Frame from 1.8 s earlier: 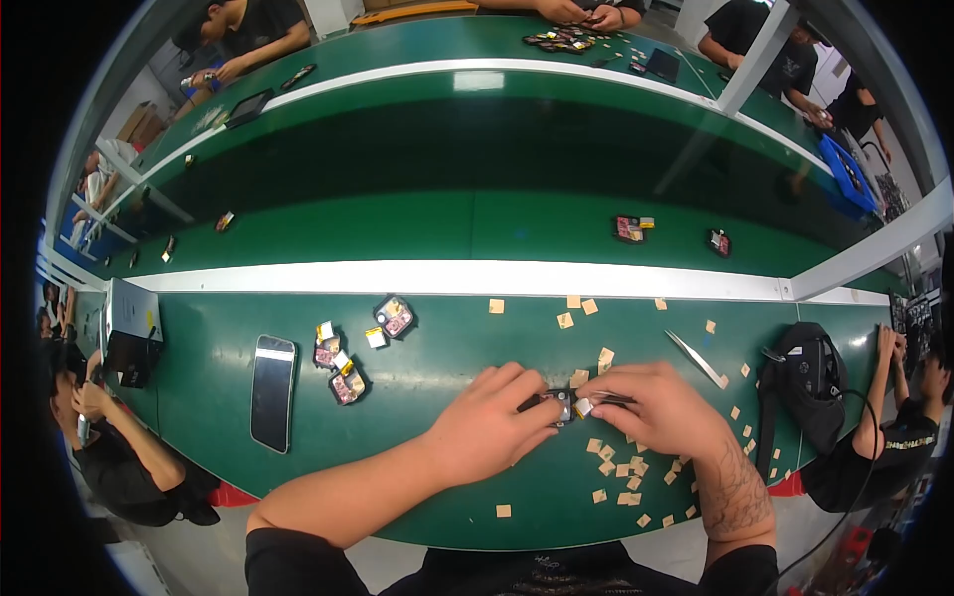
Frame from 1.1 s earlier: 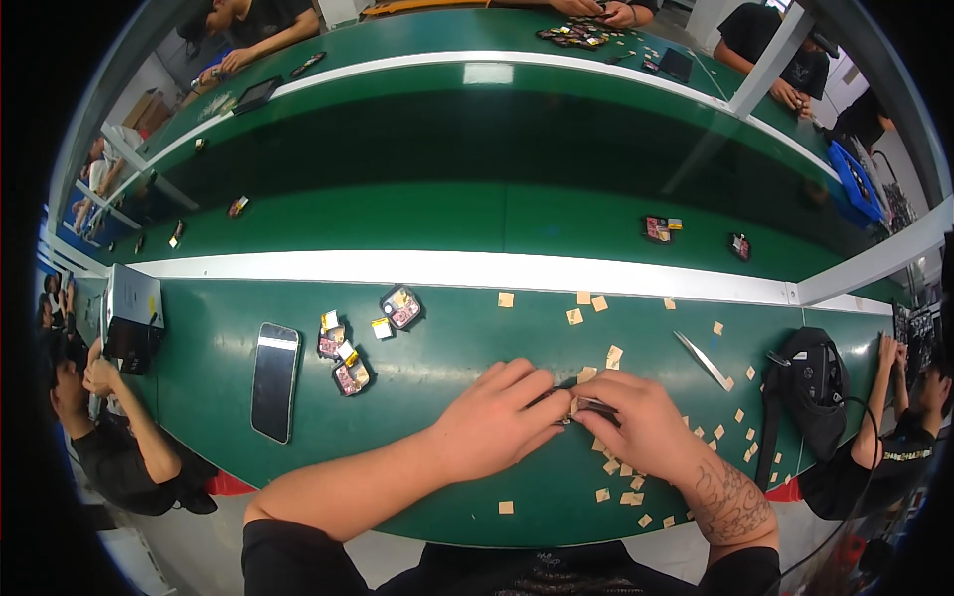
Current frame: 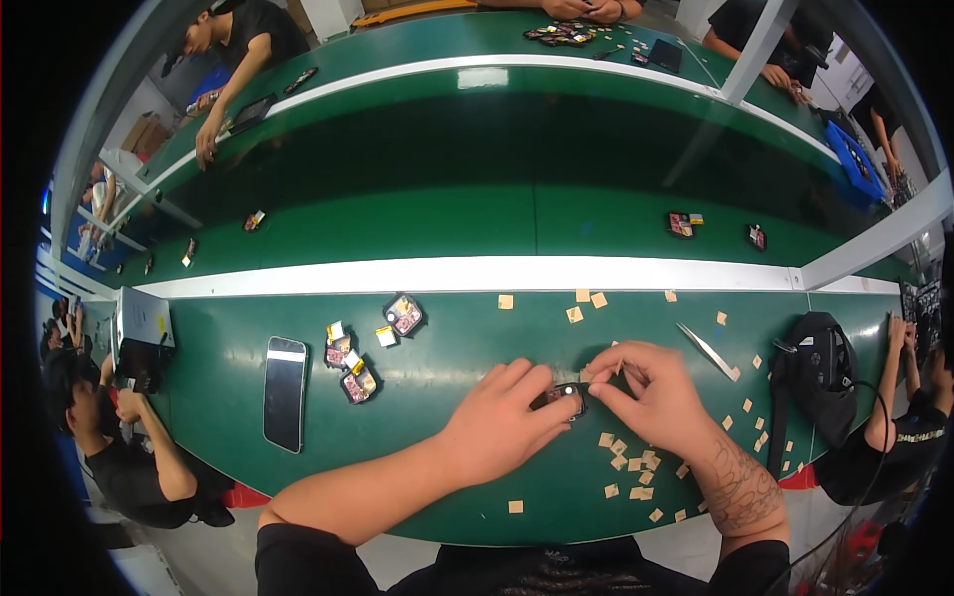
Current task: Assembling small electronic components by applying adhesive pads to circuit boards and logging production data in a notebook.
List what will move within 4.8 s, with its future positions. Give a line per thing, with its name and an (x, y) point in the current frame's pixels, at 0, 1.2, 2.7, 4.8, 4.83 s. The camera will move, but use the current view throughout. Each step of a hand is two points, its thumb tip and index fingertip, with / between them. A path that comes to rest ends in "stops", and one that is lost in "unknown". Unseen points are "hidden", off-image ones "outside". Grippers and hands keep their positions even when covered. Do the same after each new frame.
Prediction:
black module with red circuit board and battery: (565, 398) (613, 378) (727, 223) stops
black module with red circuit board and battery: (681, 225) (681, 225) (571, 280) (581, 389) (579, 387)
dark metal tweezers: (626, 381) (611, 363) hidden (624, 375) (623, 373)
left hand: (558, 430)/(570, 403) (556, 365)/(549, 355) (586, 316)/(615, 258) (570, 408)/(591, 347) (571, 409)/(590, 351)
right hand: (593, 389)/(589, 372) (587, 375)/(594, 342) (617, 340)/(611, 317) (602, 374)/(604, 360) (600, 378)/(601, 366)

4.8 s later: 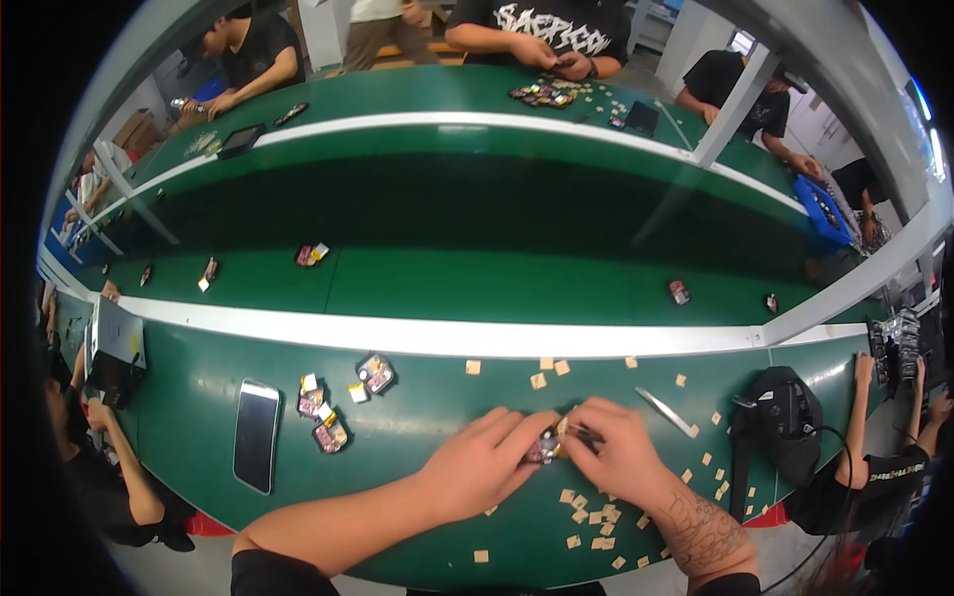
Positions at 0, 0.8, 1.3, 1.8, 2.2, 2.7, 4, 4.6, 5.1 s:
black module with red circuit board and battery: (544, 446) (546, 451) (554, 447) (555, 450) (550, 448) (543, 443) (560, 442) (604, 319) (619, 302)
black module with red circuit board and battery: (310, 256) (310, 256) (310, 256) (310, 256) (310, 256) (310, 256) (310, 256) (310, 256) (442, 257)
left hand: (536, 467)/(555, 415) (532, 467)/(543, 438) (515, 472)/(532, 458) (511, 467)/(523, 448) (530, 467)/(535, 445) (529, 466)/(532, 445) (527, 447)/(541, 420) (516, 300)/(526, 285) (429, 271)/(437, 224)
right hand: (563, 439)/(565, 428) (563, 444)/(562, 432) (561, 448)/(550, 433) (547, 457)/(536, 438) (558, 453)/(552, 432) (557, 448)/(549, 434) (555, 441)/(559, 425) (567, 411)/(564, 393) (565, 413)/(557, 406)

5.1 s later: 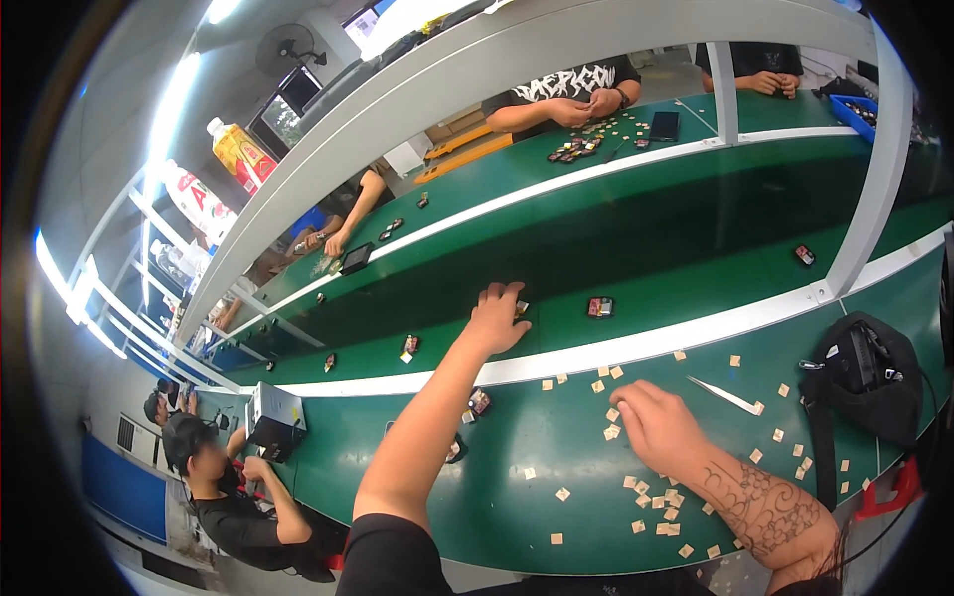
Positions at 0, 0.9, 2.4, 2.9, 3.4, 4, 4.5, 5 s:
black module with red circuit board and battery: (519, 310) (582, 414) (568, 402) (578, 419) (577, 416) (581, 412) (573, 417) (574, 425)
left hand: (522, 323)/(519, 286) (604, 440)/(614, 382) (607, 445)/(624, 401) (590, 455)/(604, 404) (588, 449)/(595, 394) (606, 447)/(621, 398) (595, 448)/(606, 396) (592, 461)/(602, 406)
right hand: (622, 408)/(615, 404) (636, 426)/(620, 412) (650, 434)/(642, 425) (634, 447)/(626, 437) (631, 435)/(625, 421) (640, 442)/(635, 429) (624, 433)/(623, 425) (617, 437)/(619, 417)

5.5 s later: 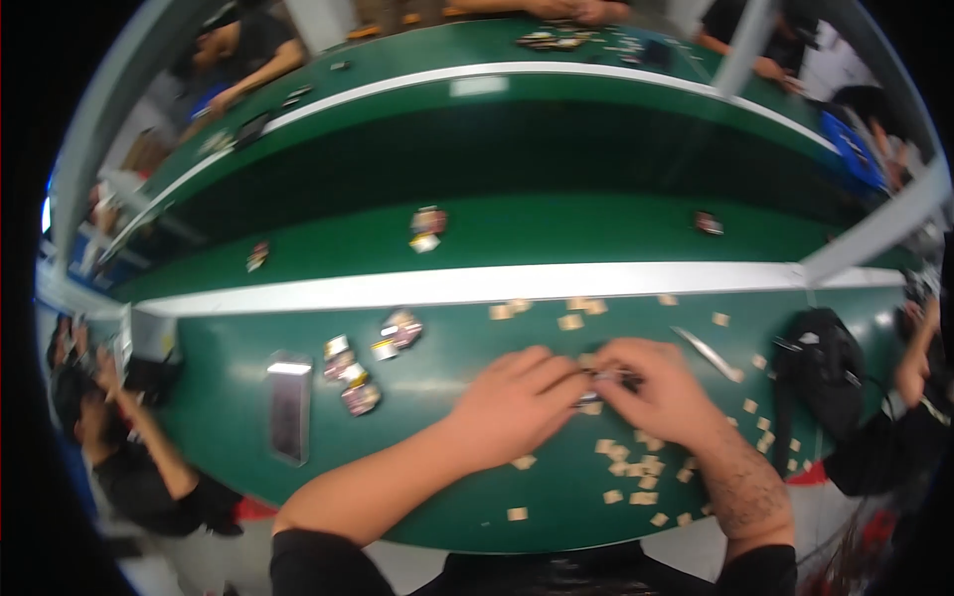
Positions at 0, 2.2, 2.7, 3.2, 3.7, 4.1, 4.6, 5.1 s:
black module with red circuit board and battery: (587, 392) (577, 395) (581, 396) (586, 398) (585, 398) (587, 395) (585, 387) (615, 392)
dark metal tweezers: (625, 378) (634, 385) (634, 383) (636, 385) (632, 386) (627, 403) (636, 388) (634, 379)
right hand: (602, 383)/(599, 367) (606, 392)/(597, 372) (606, 387)/(596, 370) (607, 387)/(596, 372) (607, 388)/(599, 372) (614, 403)/(601, 372) (615, 387)/(606, 360) (598, 388)/(604, 376)

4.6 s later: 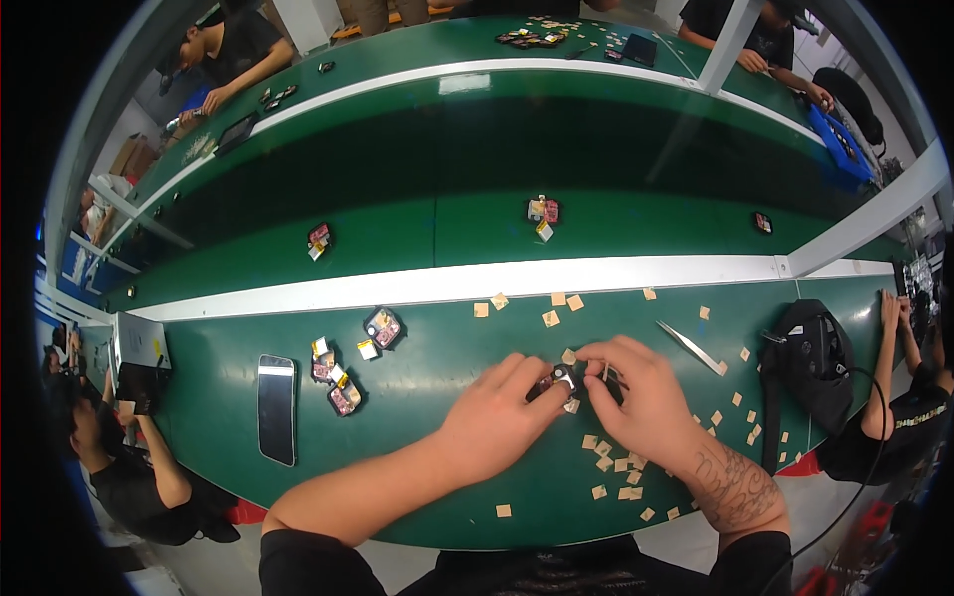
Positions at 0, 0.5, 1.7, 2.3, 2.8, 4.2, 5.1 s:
black module with red circuit board and battery: (556, 381) (585, 386) hidden (578, 203) stops
black module with red circuit board and battery: (543, 212) (543, 212) (553, 208) (553, 366) (567, 383) (586, 373) (586, 382)
dark metal tweezers: (613, 381) (611, 373) hidden (626, 344) (624, 352) (600, 379) (626, 350)
left hand: (552, 413)/(562, 391) (556, 402)/(566, 362) (557, 217)/(587, 176) (554, 382)/(584, 349) (562, 409)/(579, 344) (574, 398)/(597, 346) (579, 408)/(602, 347)
right hand: (591, 382)/(581, 355) (574, 383)/(579, 371) (575, 336)/(562, 329) (626, 301)/(602, 308) (641, 317)/(623, 312) (603, 384)/(599, 375) (594, 355)/(591, 340)

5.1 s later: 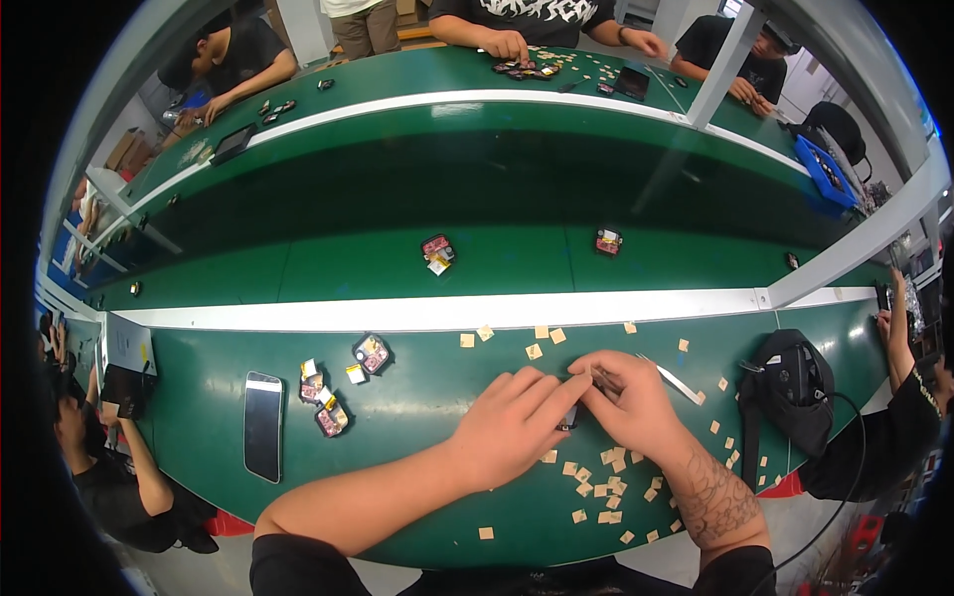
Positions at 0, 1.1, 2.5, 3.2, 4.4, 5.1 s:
black module with red circuit board and battery: (568, 411) (557, 405) (562, 406) (562, 403) hidden (540, 253)
black module with red circuit board and battery: (437, 252) (437, 252) (437, 252) (437, 252) (437, 252) (548, 351)
dark metal tweezers: (607, 381) (605, 390) (601, 396) (596, 403) hidden hidden
left hand: (560, 436)/(584, 379) (539, 426)/(550, 408) (547, 426)/(553, 406) (549, 424)/(557, 405) (531, 271)/(543, 217) (539, 367)/(570, 319)
right hand: (575, 385)/(573, 371) (584, 400)/(575, 385) (579, 410)/(571, 391) (574, 403)/(569, 393) (576, 374)/(572, 369) (581, 377)/(578, 371)

